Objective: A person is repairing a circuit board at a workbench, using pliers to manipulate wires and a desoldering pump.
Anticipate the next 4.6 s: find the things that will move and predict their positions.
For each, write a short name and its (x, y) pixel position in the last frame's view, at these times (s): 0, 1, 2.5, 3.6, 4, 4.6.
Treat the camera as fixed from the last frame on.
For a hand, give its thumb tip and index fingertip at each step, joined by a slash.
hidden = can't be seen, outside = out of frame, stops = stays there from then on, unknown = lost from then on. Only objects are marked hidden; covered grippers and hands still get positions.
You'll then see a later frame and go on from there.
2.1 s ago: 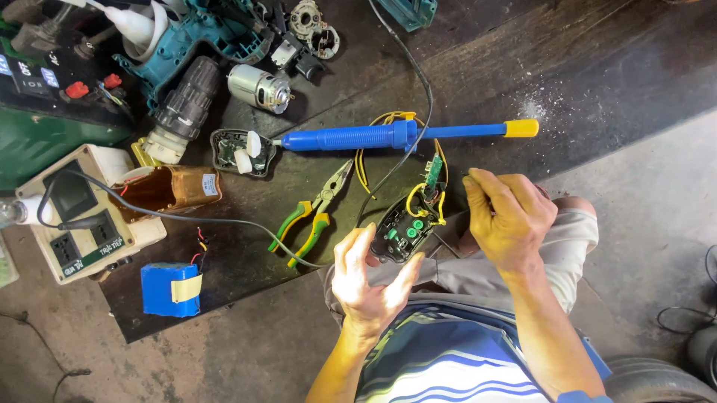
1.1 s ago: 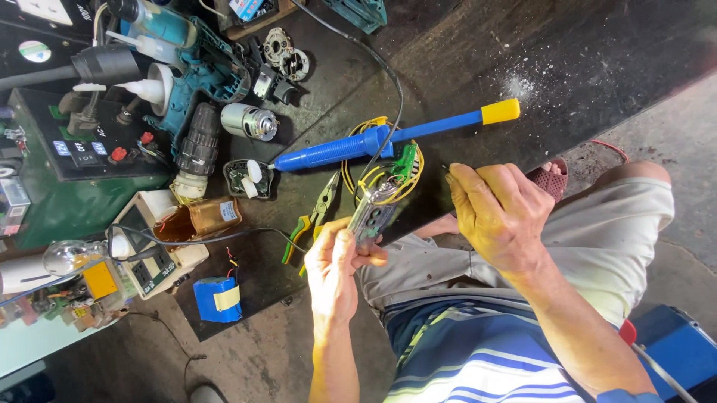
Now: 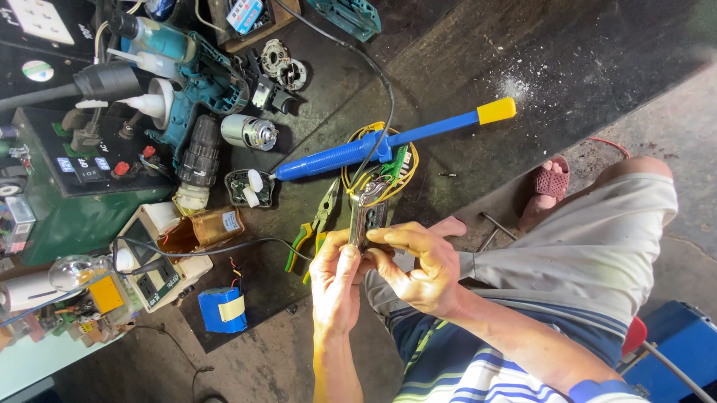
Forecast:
black plastic housing with circuit board and yellow wires: (370, 213) (363, 214) (371, 210) (404, 211) (392, 186) (392, 186)
left hand: (350, 246)/(365, 234) (344, 242)/(359, 245) (391, 246)/(370, 226) (384, 244)/(339, 221) (388, 252)/(333, 227) (451, 259)/(447, 251)
right hand: (367, 251)/(383, 236) (401, 273)/(392, 274) (405, 269)/(396, 252) (448, 173)/(445, 175) (445, 178)/(440, 169) (466, 179)/(457, 166)

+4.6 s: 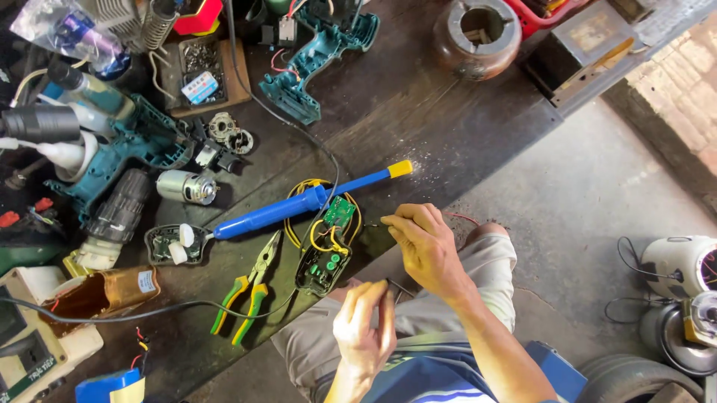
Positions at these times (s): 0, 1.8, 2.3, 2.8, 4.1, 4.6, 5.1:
yellow utility knife: hidden outside outside (529, 77) (465, 169) stops
right hand: (393, 227)/(386, 217) outside outside (531, 8)/(513, 33) unknown

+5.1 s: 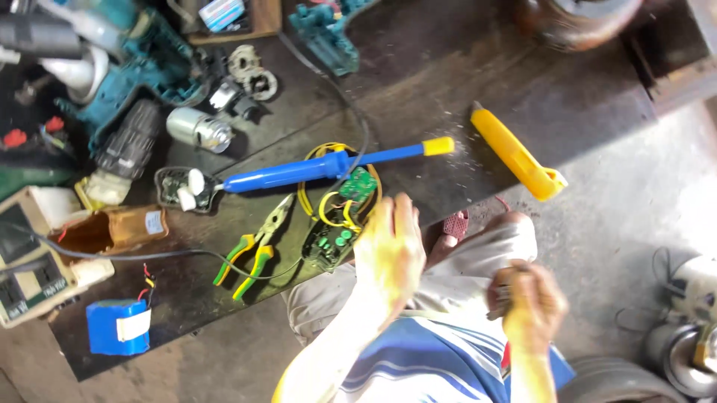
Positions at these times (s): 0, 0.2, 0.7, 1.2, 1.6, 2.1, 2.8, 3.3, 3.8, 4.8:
small grey blade with dark handle: (501, 298) (485, 300) (484, 272) (462, 300) (432, 318) (419, 328) (418, 324) (418, 328) (423, 316) (418, 324)
tiny dark electronic component with metal lead: hidden hidden hidden (452, 293) hidden hidden hidden hidden (416, 317) hidden
left hand: (411, 211)/(406, 205) (405, 206)/(408, 206) (413, 202)/(415, 190) (444, 294)/(443, 289) (417, 313)/(415, 310) (405, 326)/(403, 317) (406, 317)/(407, 316) (411, 323)/(411, 323) stops
right hand: (524, 276)/(517, 267) (489, 287)/(479, 277) (493, 279)/(484, 269) (468, 312)/(464, 278) (430, 329)/(426, 304) (411, 336)/(412, 312) (415, 332)/(415, 304) (411, 336)/(415, 314) (423, 324)/(420, 302) (414, 327)/(417, 310)

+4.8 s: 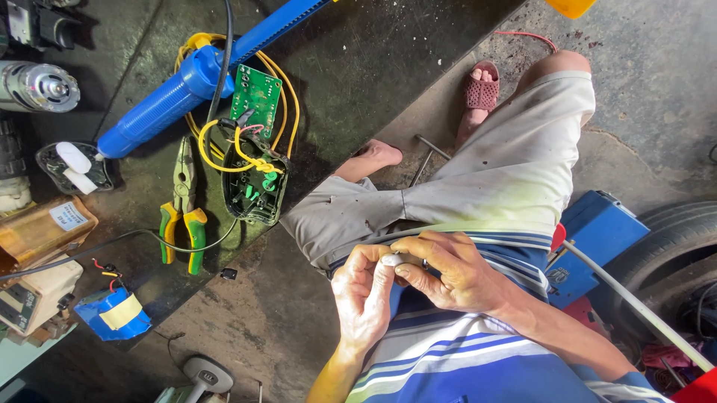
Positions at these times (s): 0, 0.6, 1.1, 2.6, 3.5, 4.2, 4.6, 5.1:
small grey blade with dark handle: (403, 261) (410, 256) (417, 240) (415, 249) (412, 251) (411, 252) (410, 246) (410, 242)
tiny dark electronic component with metal lead: hidden hidden (406, 248) (395, 239) hidden hidden hidden (385, 249)
left hand: (392, 260)/(397, 266) (390, 256)/(398, 259) (396, 259)/(404, 268) (386, 244)/(396, 259) (390, 249)/(399, 253) (393, 253)/(400, 250) (393, 251)/(397, 253) (378, 257)/(383, 259)
right hand: (399, 265)/(400, 243) (403, 268)/(402, 238) (417, 247)/(413, 228) (411, 258)/(401, 223) (405, 262)/(400, 229) (403, 261)/(398, 230) (409, 255)/(401, 233) (413, 251)/(390, 219)

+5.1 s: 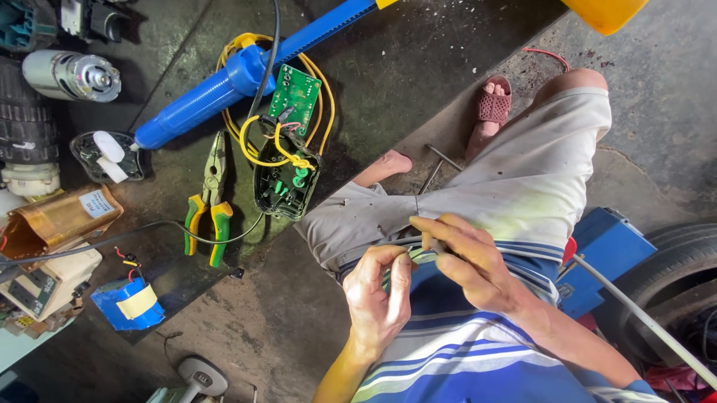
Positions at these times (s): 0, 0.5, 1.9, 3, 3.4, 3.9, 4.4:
small grey blade with dark handle: (432, 245) (421, 262) (421, 263) (432, 249) (422, 260) (428, 231) (365, 249)
tiny dark electronic component with metal lead: (409, 251) hidden hidden (408, 251) (402, 253) (393, 257) hidden
left hand: (402, 258)/(406, 261) (400, 262)/(404, 263) (402, 261)/(404, 262) (405, 257)/(406, 262) (402, 260)/(401, 260) (385, 264)/(385, 267) (256, 241)/(255, 241)
right hand: (435, 255)/(414, 222) (416, 273)/(406, 243) (415, 275)/(406, 246) (432, 261)/(423, 229) (416, 269)/(408, 243) (430, 244)/(419, 226) (346, 242)/(344, 215)

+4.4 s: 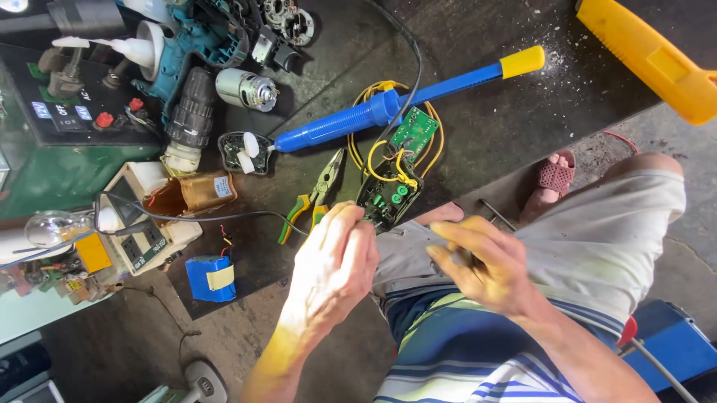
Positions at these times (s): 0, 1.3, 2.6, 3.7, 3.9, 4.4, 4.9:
small grey blade with dark handle: (450, 261) (434, 232) (439, 229) (436, 230) (440, 227) (438, 227) (450, 220)
left hand: (369, 231)/(368, 231) (395, 211)/(395, 209) (394, 211)/(394, 207) (396, 205)/(397, 203) (394, 207)/(394, 200) (396, 208)/(396, 206) (356, 243)/(348, 233)
right hand: (432, 252)/(439, 228) (423, 227)/(413, 200) (430, 217)/(418, 201) (429, 213)/(417, 200) (431, 212)/(418, 197) (425, 210)/(418, 204) (414, 219)/(426, 195)

